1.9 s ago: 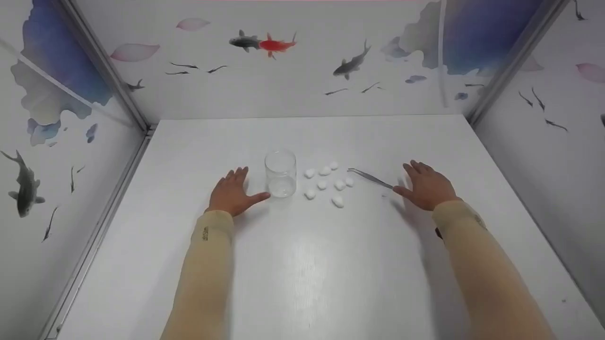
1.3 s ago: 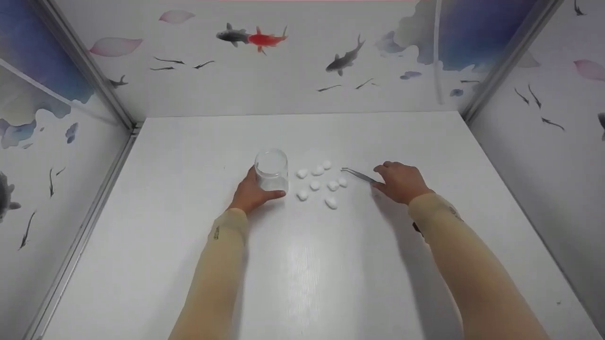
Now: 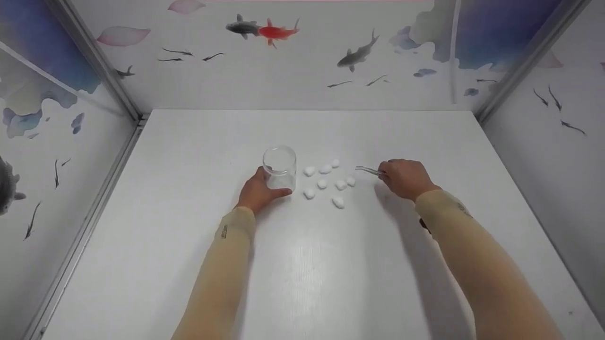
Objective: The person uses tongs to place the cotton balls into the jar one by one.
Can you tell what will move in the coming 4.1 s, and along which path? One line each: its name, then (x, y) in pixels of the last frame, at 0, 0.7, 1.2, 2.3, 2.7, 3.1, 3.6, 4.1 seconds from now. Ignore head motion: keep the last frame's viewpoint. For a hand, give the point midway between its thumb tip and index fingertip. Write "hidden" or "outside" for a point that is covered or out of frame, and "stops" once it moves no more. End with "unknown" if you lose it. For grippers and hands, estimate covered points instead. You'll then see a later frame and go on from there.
metal tweezers: (371, 171) (369, 179) (366, 182) (366, 177) (354, 162) (318, 143) (298, 156) (303, 157)
white cotton ball: (351, 181) (351, 181) (351, 181) (353, 180) (341, 165) (304, 143) (284, 158) (282, 183)
right hand: (383, 177) (380, 185) (376, 187) (380, 180) (369, 166) (334, 147) (313, 159) (318, 159)

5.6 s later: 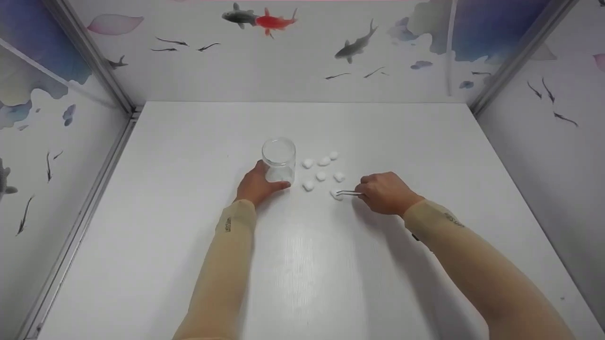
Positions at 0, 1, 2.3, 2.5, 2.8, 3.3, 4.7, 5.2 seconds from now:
metal tweezers: (352, 193) (353, 178) (298, 145) (297, 147) (298, 148) (307, 145) (355, 174) (353, 176)
white cotton ball: (337, 195) (339, 183) (284, 144) (284, 147) (282, 152) (276, 174) stops
right hand: (365, 197) (367, 182) (315, 147) (313, 149) (314, 151) (322, 148) (367, 178) (365, 180)

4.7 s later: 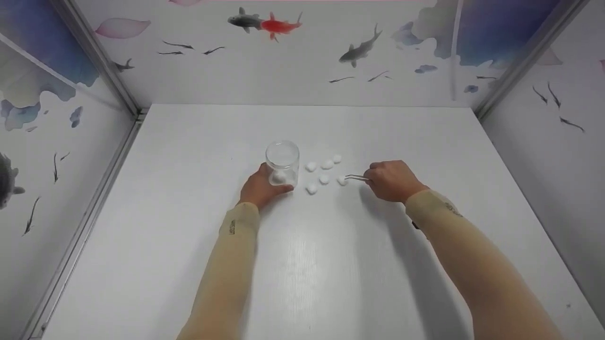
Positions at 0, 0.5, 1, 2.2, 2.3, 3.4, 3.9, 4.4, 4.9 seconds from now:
metal tweezers: (358, 178) (356, 179) (354, 179) (353, 179) (354, 176) (345, 153) (310, 142) (301, 151) (321, 146)
white cotton ball: (341, 180) (341, 180) (341, 180) (342, 180) (342, 179) (333, 153) (297, 142) (285, 156) (290, 181)
right hand: (371, 182) (369, 184) (367, 184) (367, 183) (368, 181) (360, 157) (326, 146) (318, 154) (336, 150)

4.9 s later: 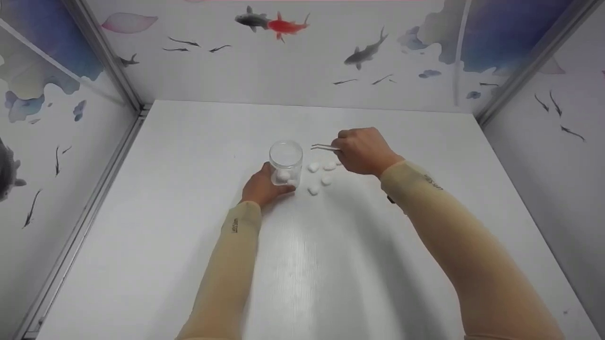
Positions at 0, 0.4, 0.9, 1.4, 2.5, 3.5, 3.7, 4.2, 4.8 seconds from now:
metal tweezers: (325, 147) (352, 156) (356, 163) (359, 161) (350, 162) (357, 161) (355, 161) (345, 157) (320, 145)
white cotton ball: (338, 162) (338, 162) (338, 162) (338, 162) (338, 162) (347, 160) (344, 159) (333, 155) (306, 143)
right hand: (340, 152) (366, 162) (370, 168) (374, 166) (363, 165) (372, 166) (371, 166) (362, 161) (339, 149)

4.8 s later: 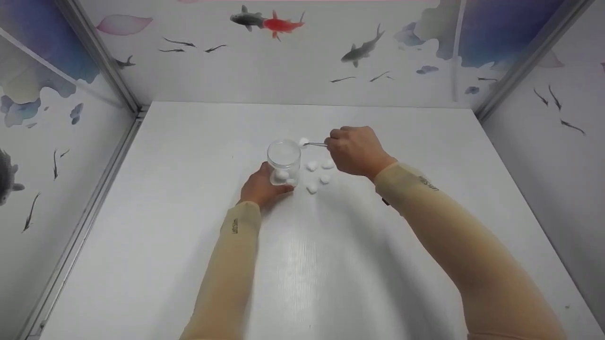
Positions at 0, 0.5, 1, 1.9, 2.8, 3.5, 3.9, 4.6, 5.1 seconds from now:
metal tweezers: (318, 144) (304, 151) (309, 148) (346, 167) (342, 175) (339, 179) (339, 178) (338, 174) (347, 167)
white cotton ball: (303, 142) (290, 151) (289, 175) stops
white cotton ball: (324, 178) (324, 178) (324, 178) (324, 178) (324, 178) (324, 178) (325, 180) (326, 176) (332, 168)
right hand: (336, 148) (326, 154) (327, 151) (362, 170) (356, 178) (353, 182) (352, 182) (354, 177) (361, 170)

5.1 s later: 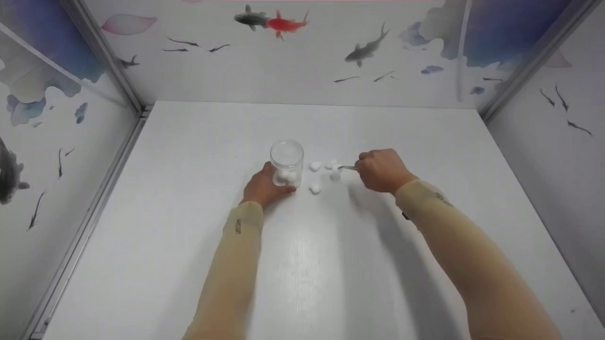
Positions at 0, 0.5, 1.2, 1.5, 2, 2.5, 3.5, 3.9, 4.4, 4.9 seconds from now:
metal tweezers: (350, 167) (348, 164) (326, 142) (317, 141) (306, 150) (318, 147) (339, 178) (334, 183) (328, 188) (330, 188)
white cotton ball: (336, 168) (335, 163) (312, 141) (302, 140) (290, 152) hidden hidden hidden hidden hidden
right hand: (364, 170) (365, 167) (346, 145) (337, 144) (322, 152) (333, 152) (353, 183) (347, 186) (343, 191) (344, 191)

